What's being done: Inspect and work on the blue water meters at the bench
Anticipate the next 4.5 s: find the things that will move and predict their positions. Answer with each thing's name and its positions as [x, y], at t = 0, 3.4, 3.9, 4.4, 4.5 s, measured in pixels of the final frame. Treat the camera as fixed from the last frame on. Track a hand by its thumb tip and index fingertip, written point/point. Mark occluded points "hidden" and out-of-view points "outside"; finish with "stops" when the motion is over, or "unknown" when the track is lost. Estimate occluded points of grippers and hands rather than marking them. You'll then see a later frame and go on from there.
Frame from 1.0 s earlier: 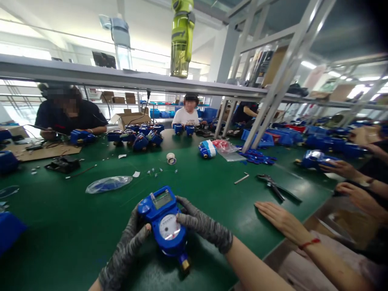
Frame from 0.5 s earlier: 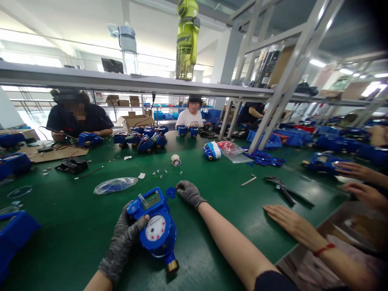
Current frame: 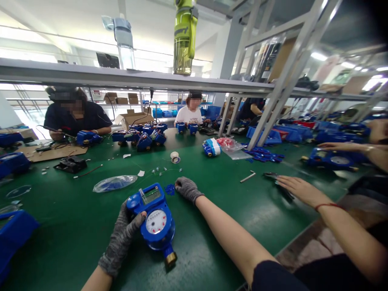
blue water meter: [152, 217] [155, 215] [156, 219] [161, 217] [162, 217]
right hand: [177, 186]/[176, 187] [167, 206]/[166, 207] [180, 189]/[178, 187] [180, 186]/[180, 187] [183, 188]/[183, 188]

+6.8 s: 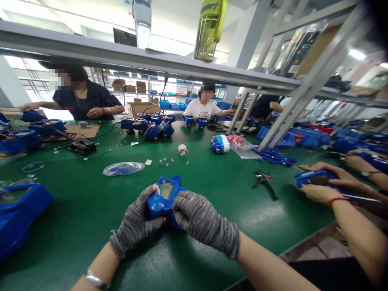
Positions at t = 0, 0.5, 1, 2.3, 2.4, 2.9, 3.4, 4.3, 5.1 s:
blue water meter: [168, 202] [172, 200] [170, 209] [157, 203] [155, 205] [158, 203] [156, 204] [155, 204] [144, 216]
left hand: [163, 215]/[155, 187] [163, 213]/[155, 187] [152, 202]/[149, 185] [151, 197]/[143, 183] [151, 197]/[143, 183] [151, 196]/[143, 182] [151, 197]/[146, 182] [151, 197]/[143, 183] [137, 203]/[136, 193]
right hand: [174, 211]/[170, 210] [183, 229]/[173, 220] [185, 184]/[183, 182] [191, 187]/[190, 186] [191, 186]/[190, 186] [191, 185]/[190, 186] [177, 189]/[175, 189] [174, 188]/[172, 186] [183, 186]/[183, 188]

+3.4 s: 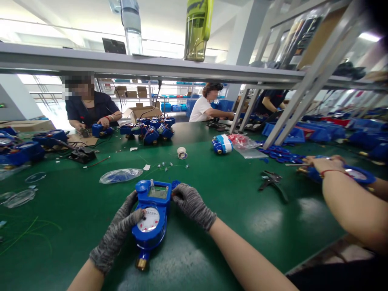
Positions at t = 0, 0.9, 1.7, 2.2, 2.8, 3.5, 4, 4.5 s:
blue water meter: [151, 213] [150, 213] [138, 226] [133, 229] [136, 232] stops
left hand: [142, 207]/[140, 190] [143, 207]/[137, 191] [130, 214]/[130, 201] [120, 216]/[122, 207] [125, 211]/[130, 206] [124, 213]/[125, 205] stops
right hand: [174, 196]/[172, 196] [170, 195]/[169, 192] [181, 192]/[182, 193] [184, 190]/[184, 192] [187, 191]/[185, 192] [184, 188]/[184, 189] stops

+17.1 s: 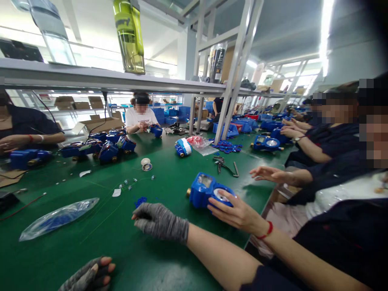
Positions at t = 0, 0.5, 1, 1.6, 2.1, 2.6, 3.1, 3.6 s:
blue water meter: [212, 194] [174, 193] [122, 269] [75, 274] [73, 274] [74, 274] [73, 276] [78, 272]
right hand: [138, 220]/[134, 214] [176, 188]/[169, 179] [136, 246]/[132, 228] [144, 209]/[143, 207] [146, 211]/[147, 211] [146, 214]/[146, 215] [122, 227]/[123, 225] [109, 243]/[111, 245]

